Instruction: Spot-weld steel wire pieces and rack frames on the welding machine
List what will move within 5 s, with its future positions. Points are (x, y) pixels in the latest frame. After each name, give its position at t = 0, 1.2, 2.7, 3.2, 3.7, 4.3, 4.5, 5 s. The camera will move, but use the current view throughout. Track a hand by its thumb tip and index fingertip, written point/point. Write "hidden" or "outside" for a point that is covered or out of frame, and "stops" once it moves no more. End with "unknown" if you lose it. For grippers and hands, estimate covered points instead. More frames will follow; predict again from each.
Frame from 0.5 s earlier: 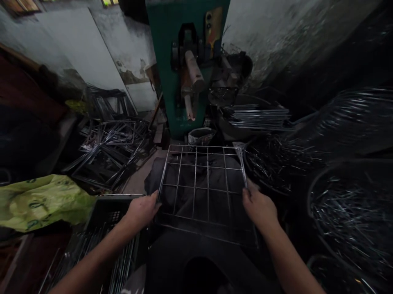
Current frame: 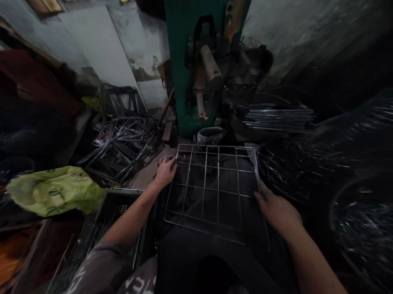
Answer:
steel wire grid rack frame: (215, 189) (212, 189) (207, 186) (209, 187) (214, 185) (209, 189) stops
bent steel wire piece: hidden hidden hidden hidden (266, 153) (211, 160) (212, 161) (210, 157)
left hand: (175, 165)/(176, 158) (173, 163)/(174, 157) (180, 156)/(174, 156) (178, 153)/(180, 153) (179, 149)/(181, 153) (174, 153)/(178, 157) stops
right hand: (257, 191)/(257, 182) (252, 160)/(251, 161) (320, 152)/(326, 157) (326, 146)/(322, 148) (277, 142)/(279, 141) (225, 155)/(225, 154) (224, 155)/(223, 153) (221, 155)/(221, 153)

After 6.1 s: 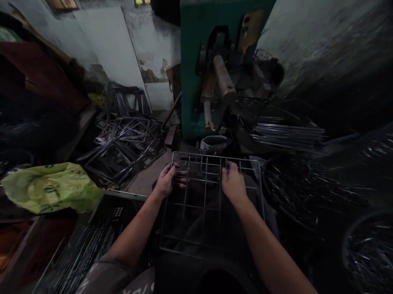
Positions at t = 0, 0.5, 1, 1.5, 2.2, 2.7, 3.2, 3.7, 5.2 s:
steel wire grid rack frame: (212, 204) (214, 187) (213, 179) (213, 171) (214, 171) (228, 174) (233, 168) (232, 170) (218, 185)
bent steel wire piece: (211, 171) (209, 154) (207, 152) (207, 146) (209, 143) (217, 145) (221, 140) (223, 141) (221, 154)
left hand: (176, 167)/(177, 166) (171, 156)/(172, 155) (173, 152)/(173, 153) (173, 148)/(175, 149) (174, 147)/(176, 148) (187, 147)/(189, 148) (193, 140)/(194, 141) (192, 140)/(192, 140) (188, 163)/(192, 169)
right hand: (225, 169)/(227, 163) (222, 152)/(224, 148) (219, 148)/(221, 144) (216, 142)/(217, 139) (215, 139)/(217, 137) (212, 148)/(233, 140) (216, 142)/(237, 137) (214, 144)/(236, 136) unknown

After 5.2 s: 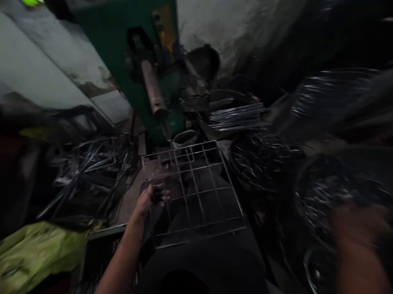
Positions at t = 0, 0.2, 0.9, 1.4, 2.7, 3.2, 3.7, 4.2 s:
steel wire grid rack frame: (189, 193) (192, 190) (188, 193) (191, 193) (193, 186) (193, 183) (194, 181) (195, 178)
bent steel wire piece: (184, 160) (184, 160) (180, 162) (181, 162) (179, 156) (178, 152) stops
short steel wire piece: hidden (235, 220) (180, 151) (181, 152) (178, 147) (177, 143) stops
left hand: (153, 184)/(161, 187) (152, 183)/(163, 186) (147, 189)/(163, 188) (150, 188)/(165, 188) (151, 183)/(166, 183) (153, 180)/(166, 179) (154, 179)/(168, 179) (156, 176)/(169, 176)

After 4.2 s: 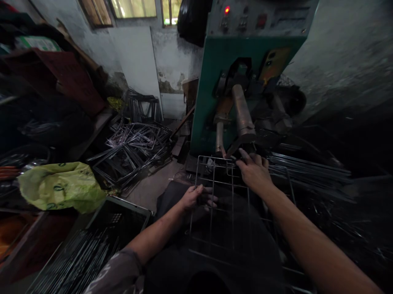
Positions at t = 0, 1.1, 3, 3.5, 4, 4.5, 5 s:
steel wire grid rack frame: (242, 211) (229, 201) (221, 200) (221, 211) (223, 211) (222, 206) (223, 206)
bent steel wire piece: (235, 174) hidden (212, 166) (220, 176) (222, 176) (217, 171) (219, 172)
short steel wire piece: (235, 163) hidden (213, 159) (220, 168) (223, 168) (217, 165) (219, 165)
left hand: (203, 185)/(211, 191) (195, 184)/(201, 187) (184, 181)/(188, 183) (186, 191)/(191, 194) (189, 187)/(195, 191) (184, 183)/(192, 187) (186, 184)/(193, 188)
right hand: (242, 167)/(237, 165) (277, 173)/(284, 168) unknown

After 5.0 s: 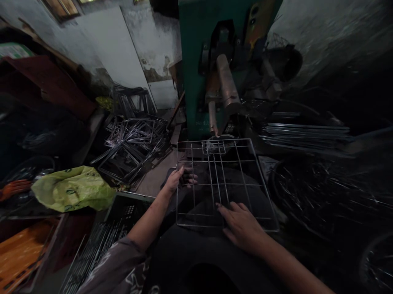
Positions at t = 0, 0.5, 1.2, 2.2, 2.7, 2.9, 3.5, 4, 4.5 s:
steel wire grid rack frame: (221, 181) (222, 181) (225, 175) (228, 176) (226, 164) (226, 164) (226, 162) (222, 144) (212, 126)
bent steel wire piece: (214, 150) (216, 149) (218, 144) (222, 143) (219, 134) (219, 134) (219, 133) (210, 118) (200, 104)
short steel wire piece: (213, 144) (215, 142) (217, 137) (221, 135) (218, 127) (219, 127) (218, 126) (209, 112) hidden
straight steel wire rod: (217, 180) (219, 178) (221, 173) (224, 173) (221, 162) (222, 162) (222, 161) (224, 145) (211, 124)
left hand: (184, 167)/(191, 170) (184, 164)/(192, 168) (186, 159)/(194, 163) (187, 157)/(195, 161) (187, 150)/(195, 153) (188, 150)/(195, 153) (188, 150)/(196, 153) (183, 139)/(192, 141) (179, 122)/(187, 122)
right hand: (228, 227)/(217, 209) (228, 226)/(217, 212) (229, 218)/(218, 204) (230, 220)/(219, 203) (228, 205)/(218, 189) (228, 205)/(218, 188) (230, 203)/(218, 188) (239, 181)/(234, 172) (229, 151)/(232, 148)

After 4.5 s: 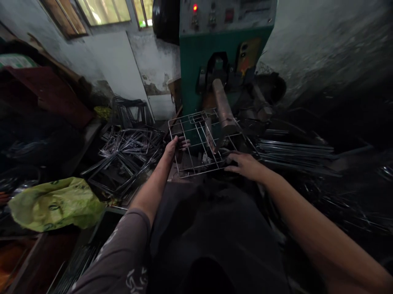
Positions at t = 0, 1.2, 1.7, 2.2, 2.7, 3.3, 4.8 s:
steel wire grid rack frame: (209, 142) (207, 138) (206, 132) (204, 132) (202, 156) (197, 172) (173, 182)
bent steel wire piece: (198, 121) (194, 118) (193, 113) (191, 114) (185, 137) hidden hidden
straight steel wire rod: (208, 140) (205, 136) (206, 131) (204, 132) (198, 156) hidden hidden
left hand: (176, 136)/(185, 136) (173, 132)/(182, 132) (173, 128)/(182, 128) (173, 127)/(182, 127) (167, 157)/(174, 156) (177, 214)/(178, 203) (151, 194)/(150, 192)
right hand: (226, 168)/(228, 165) (220, 156)/(224, 155) (219, 151)/(221, 149) unknown

